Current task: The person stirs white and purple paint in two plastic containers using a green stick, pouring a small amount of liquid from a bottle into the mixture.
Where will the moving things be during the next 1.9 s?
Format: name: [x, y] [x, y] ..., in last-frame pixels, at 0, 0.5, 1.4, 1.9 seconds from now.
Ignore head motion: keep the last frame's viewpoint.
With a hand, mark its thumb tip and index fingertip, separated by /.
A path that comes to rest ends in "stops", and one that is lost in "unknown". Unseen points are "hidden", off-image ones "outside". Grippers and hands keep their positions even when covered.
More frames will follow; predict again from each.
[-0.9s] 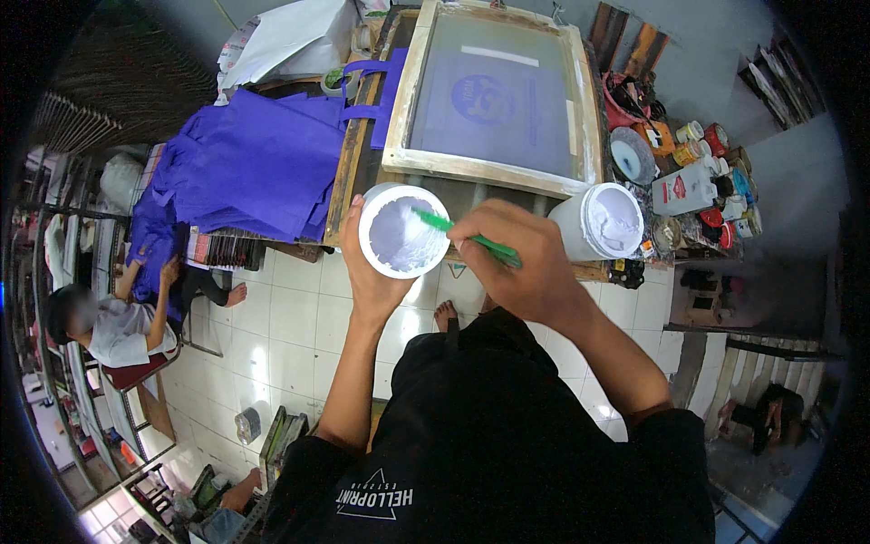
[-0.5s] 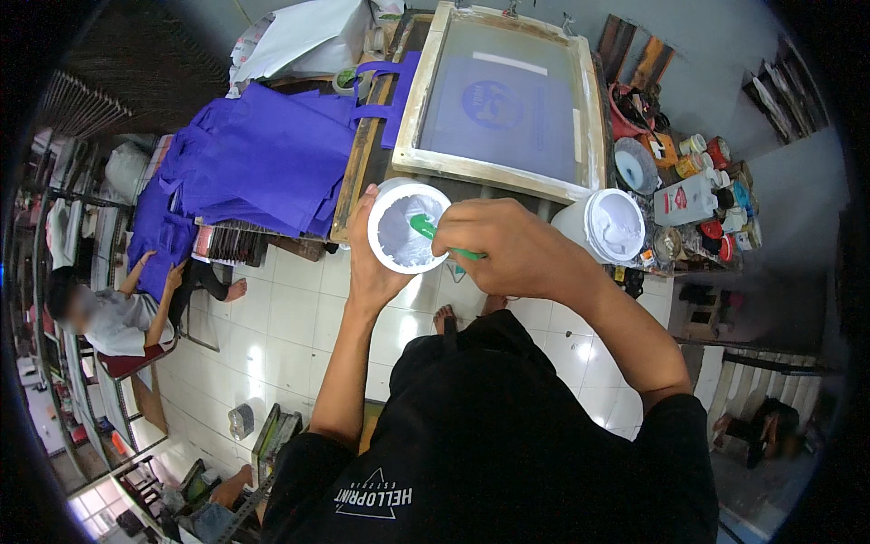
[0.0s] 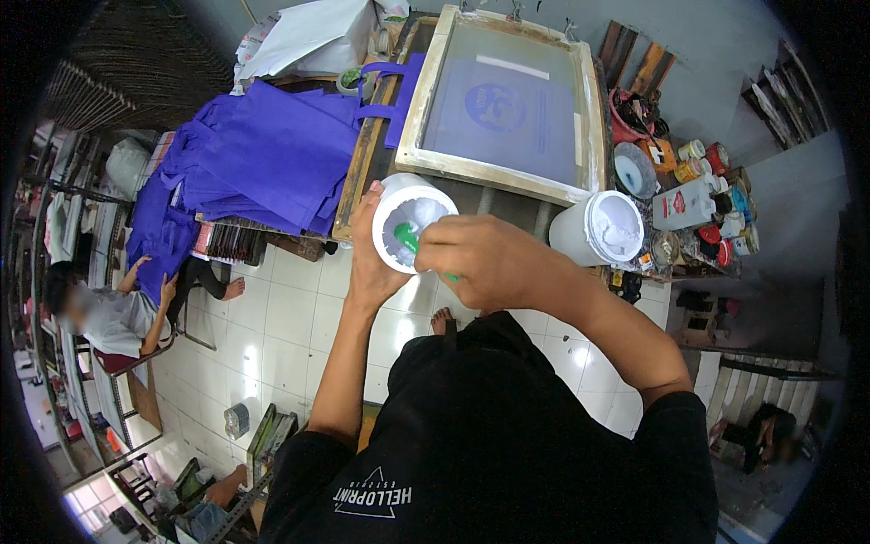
green stirring stick: [426, 253] [449, 253] [463, 230] [468, 239]
left hand: [434, 255]/[377, 193] [435, 253]/[380, 195] [433, 252]/[381, 206] [436, 249]/[384, 211]
right hand: [450, 269]/[432, 263] [474, 262]/[458, 262] [466, 241]/[457, 227] [468, 245]/[469, 235]

